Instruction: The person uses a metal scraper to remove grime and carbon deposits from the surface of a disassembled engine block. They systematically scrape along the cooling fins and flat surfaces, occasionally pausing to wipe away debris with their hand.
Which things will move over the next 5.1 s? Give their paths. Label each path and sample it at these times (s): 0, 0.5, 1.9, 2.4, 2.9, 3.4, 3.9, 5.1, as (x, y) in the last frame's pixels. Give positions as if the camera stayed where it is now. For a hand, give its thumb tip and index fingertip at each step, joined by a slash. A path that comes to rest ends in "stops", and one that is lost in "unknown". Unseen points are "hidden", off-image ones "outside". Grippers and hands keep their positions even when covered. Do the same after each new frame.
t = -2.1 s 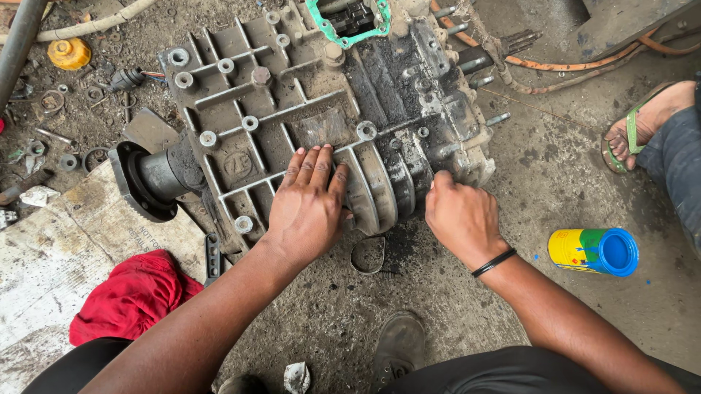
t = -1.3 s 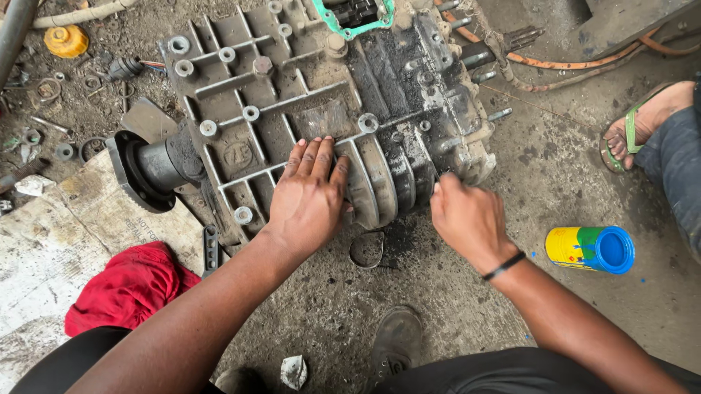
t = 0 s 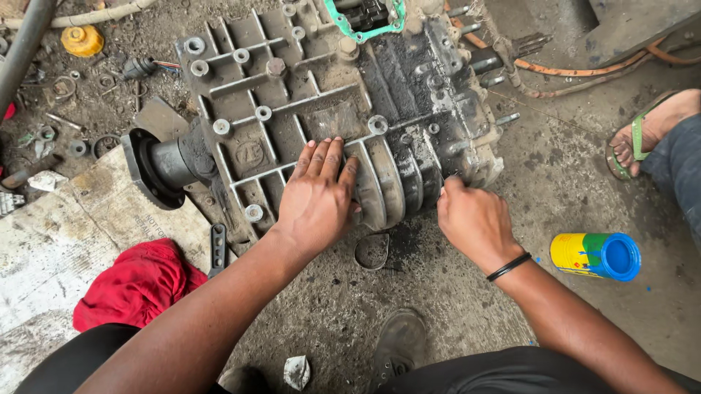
thin metal scraper blade: (442, 178) (439, 164) (440, 183) (441, 183) (436, 184) (438, 182) hidden hidden
left hand: (353, 205)/(351, 153) (354, 207)/(350, 153) (355, 206)/(353, 153) (354, 208)/(351, 157) (351, 207)/(350, 154) (353, 201)/(378, 154) (350, 203)/(375, 160) (351, 206)/(377, 160)
right hand: (444, 194)/(453, 197) (444, 180)/(454, 186) (441, 195)/(449, 203) (439, 195)/(443, 208) (443, 196)/(452, 205) (448, 197)/(457, 206) (427, 214)/(438, 223) (433, 192)/(432, 204)

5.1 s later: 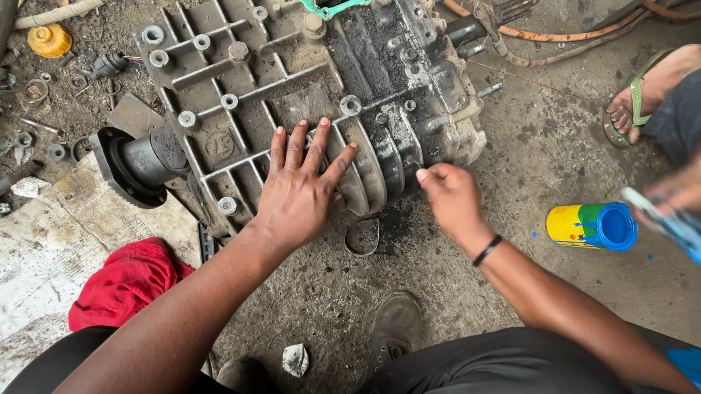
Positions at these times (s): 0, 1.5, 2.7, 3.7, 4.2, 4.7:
left hand: (333, 195)/(353, 144) (412, 169)/(414, 184) (420, 188)/(407, 170) (424, 189)/(411, 169) (436, 195)/(410, 165) (430, 201)/(406, 170)

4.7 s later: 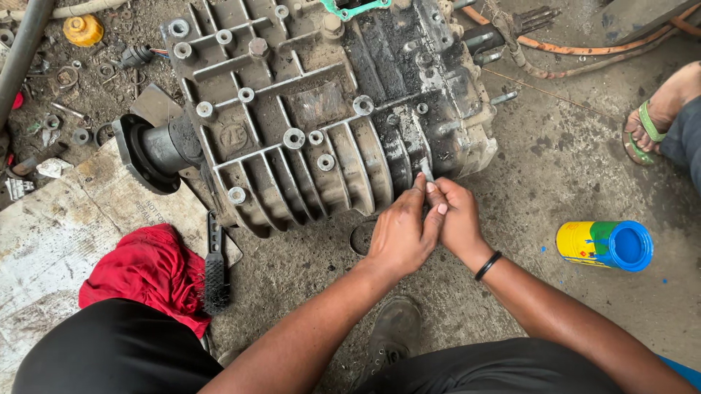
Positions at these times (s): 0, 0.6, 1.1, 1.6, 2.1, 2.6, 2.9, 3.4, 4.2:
left hand: (440, 207)/(418, 175) (441, 199)/(414, 175) (438, 197)/(419, 167) (444, 203)/(418, 175) (450, 193)/(421, 156) (447, 198)/(423, 166) (440, 200)/(422, 161) (442, 200)/(418, 160) (448, 200)/(421, 161)
right hand: (429, 186)/(432, 203) (428, 178)/(422, 191) (427, 183)/(430, 197) (429, 184)/(430, 198) (430, 172)/(431, 192) stops

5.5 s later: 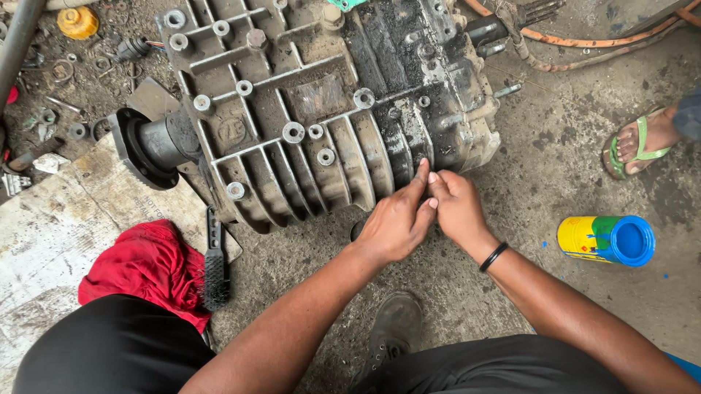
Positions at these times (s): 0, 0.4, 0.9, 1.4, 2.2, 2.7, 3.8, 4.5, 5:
thin metal scraper blade: hidden hidden hidden hidden (412, 162) (395, 168) hidden (415, 163) (399, 166)
left hand: (430, 202)/(420, 157) (430, 205)/(417, 160) (435, 199)/(420, 155) (433, 210)/(414, 166) (380, 86)/(375, 51) (383, 90)/(376, 61) (379, 91)/(370, 63) stops
right hand: (431, 174)/(430, 192) (430, 176)/(431, 192) (432, 174)/(433, 191) (428, 184)/(422, 195) (415, 173)/(418, 187) (400, 182)/(403, 189) (418, 183)/(422, 196) (424, 174)/(426, 182) (401, 174)/(406, 187)

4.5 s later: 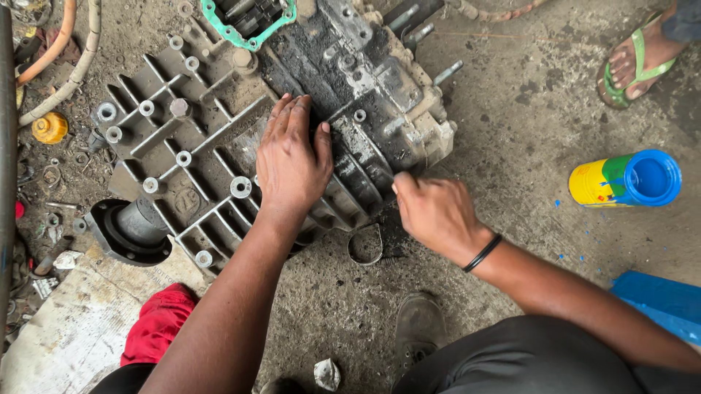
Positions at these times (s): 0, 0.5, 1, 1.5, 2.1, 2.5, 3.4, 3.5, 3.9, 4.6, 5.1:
thin metal scraper blade: (390, 177) (378, 182) (389, 173) (384, 185) (375, 182) (375, 181) (367, 173) (360, 166) (383, 163) (423, 158) (409, 159)
left hand: (320, 124)/(303, 98) (322, 125)/(302, 99) (321, 125)/(304, 97) (320, 129)/(303, 101) (317, 128)/(300, 102) (318, 127)/(302, 101) (311, 125)/(301, 100) (311, 125)/(302, 101) (302, 126)/(301, 103) (312, 130)/(301, 102) (312, 130)/(303, 101)
right hand: (402, 187)/(408, 193) (381, 191)/(391, 202) (401, 185)/(409, 194) (393, 194)/(403, 200) (378, 190)/(389, 201) (380, 193)/(389, 204) (382, 186)/(384, 187) (381, 170)/(387, 180) (398, 170)/(401, 179) (432, 165)/(436, 164) (415, 176)/(418, 174)

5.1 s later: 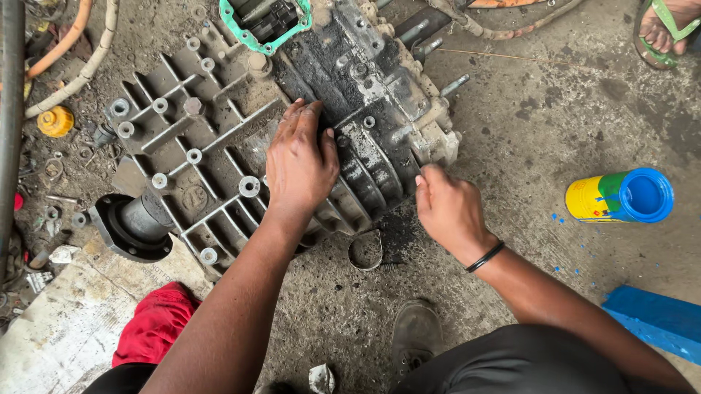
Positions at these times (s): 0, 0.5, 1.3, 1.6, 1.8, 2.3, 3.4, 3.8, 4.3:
thin metal scraper blade: (416, 163) (415, 165) (420, 167) (423, 167) (425, 167) (431, 166) (425, 166) (412, 174) (410, 185)
right hand: (421, 179)/(424, 178) (420, 182)/(422, 178) (422, 179)/(423, 179) (426, 175)/(424, 176) (428, 177)/(429, 181) (441, 181)/(447, 188) (437, 177)/(442, 182) (416, 187)/(417, 194) (417, 198)/(422, 198)

